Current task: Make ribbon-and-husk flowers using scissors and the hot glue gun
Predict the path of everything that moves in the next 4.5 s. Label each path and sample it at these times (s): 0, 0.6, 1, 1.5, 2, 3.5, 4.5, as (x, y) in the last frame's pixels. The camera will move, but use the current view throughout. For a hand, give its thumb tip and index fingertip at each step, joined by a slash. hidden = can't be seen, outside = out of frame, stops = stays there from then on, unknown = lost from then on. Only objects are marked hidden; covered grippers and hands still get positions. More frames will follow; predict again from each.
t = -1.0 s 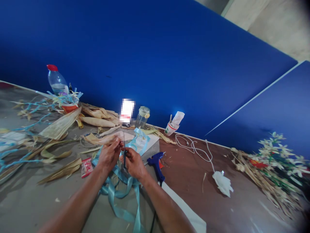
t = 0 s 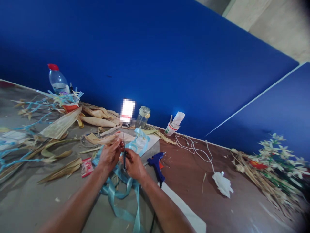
black-handled scissors: (124, 153) (125, 152) (131, 150) (142, 143) (143, 143) (129, 149) (142, 143)
small pale corn husk piece: hidden hidden (128, 149) (137, 144) (140, 141) (123, 137) (133, 145)
long pale corn husk strip: (111, 138) (111, 137) (108, 135) (102, 137) stops
left hand: (123, 139)/(120, 136) (122, 139)/(120, 140) (118, 136)/(116, 138) (123, 140)/(119, 136) (126, 141)/(124, 139) (123, 139)/(123, 142) (133, 145)/(130, 146)
right hand: (120, 158)/(119, 151) (121, 157)/(119, 152) (127, 151)/(126, 148) (140, 144)/(136, 142) (137, 143)/(139, 139) (125, 156)/(126, 149) (136, 145)/(140, 138)

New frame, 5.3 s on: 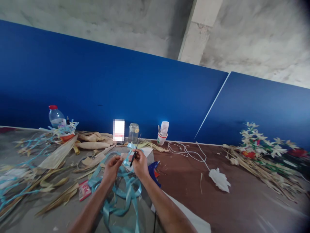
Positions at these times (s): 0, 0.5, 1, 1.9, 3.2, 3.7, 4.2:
black-handled scissors: (134, 155) (123, 164) (123, 164) (122, 164) (121, 175) (122, 179) (122, 179)
small pale corn husk piece: (124, 157) (117, 154) (117, 154) (116, 155) (109, 153) stops
left hand: (124, 158)/(123, 159) (119, 158)/(117, 156) (120, 157)/(118, 157) (119, 157)/(117, 158) (112, 155)/(111, 158) stops
right hand: (129, 157)/(132, 151) (120, 170)/(120, 163) (120, 171)/(119, 165) (120, 170)/(119, 165) (123, 180)/(125, 178) (121, 150)/(122, 138) (118, 142)/(122, 134)

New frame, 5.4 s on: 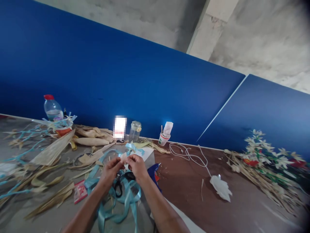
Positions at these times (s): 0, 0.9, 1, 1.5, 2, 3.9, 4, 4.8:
black-handled scissors: (122, 180) (122, 180) (122, 180) (122, 180) (119, 183) (124, 166) (122, 167) (119, 169)
small pale corn husk piece: (124, 159) (123, 159) (123, 159) (122, 160) (115, 157) hidden (110, 154) (111, 155)
left hand: (124, 161)/(125, 160) (124, 160)/(121, 161) (124, 160)/(123, 161) (121, 158)/(120, 159) (116, 156)/(115, 157) unknown

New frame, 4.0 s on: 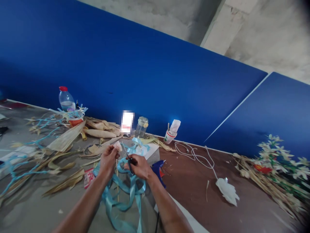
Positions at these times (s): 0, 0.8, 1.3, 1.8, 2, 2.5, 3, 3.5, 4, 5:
black-handled scissors: (128, 159) (125, 161) (124, 161) (124, 161) (124, 161) (124, 161) (125, 161) (136, 153) (133, 154) (140, 149)
small pale corn husk piece: (118, 146) (118, 147) (118, 147) (118, 147) (118, 147) (118, 147) (116, 149) hidden hidden (127, 148)
left hand: (119, 146)/(118, 148) (120, 146)/(118, 149) (119, 146)/(117, 149) (120, 146)/(118, 149) (119, 146)/(118, 149) (119, 146)/(118, 149) (119, 146)/(117, 150) (123, 153)/(124, 154) (119, 152)/(121, 149) (129, 147)/(126, 143)
right hand: (126, 166)/(125, 162) (123, 168)/(121, 165) (122, 168)/(120, 166) (122, 168)/(121, 165) (122, 168)/(120, 165) (123, 168)/(121, 165) (125, 166)/(122, 165) (131, 155)/(130, 154) (130, 158)/(130, 154) (131, 153)/(135, 146)

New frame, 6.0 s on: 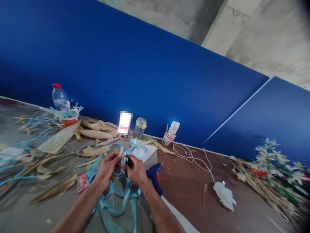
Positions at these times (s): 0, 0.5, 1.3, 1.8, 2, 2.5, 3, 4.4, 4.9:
right hand: (124, 165)/(124, 157) (123, 167)/(120, 160) (123, 167)/(120, 162) (122, 166)/(120, 163) (120, 168)/(120, 163) (120, 169)/(119, 164) (121, 168)/(119, 164) (120, 168)/(119, 165) (120, 169)/(119, 168)

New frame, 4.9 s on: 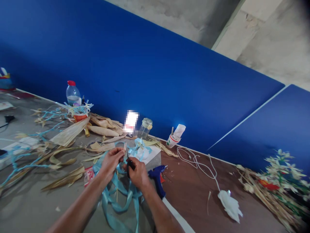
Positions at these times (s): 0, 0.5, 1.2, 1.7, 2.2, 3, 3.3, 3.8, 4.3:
black-handled scissors: (128, 160) (133, 158) (143, 153) (137, 157) (129, 162) (128, 163) stops
small pale corn husk piece: (125, 148) (125, 148) (131, 155) (124, 151) (119, 147) stops
left hand: (127, 151)/(125, 154) (127, 150)/(124, 155) (132, 155)/(131, 156) (127, 150)/(124, 151) (123, 147)/(122, 149) stops
right hand: (126, 166)/(124, 165) (128, 163)/(129, 157) (137, 155)/(142, 149) (131, 159)/(134, 153) (125, 168)/(125, 162) (123, 170)/(122, 164) stops

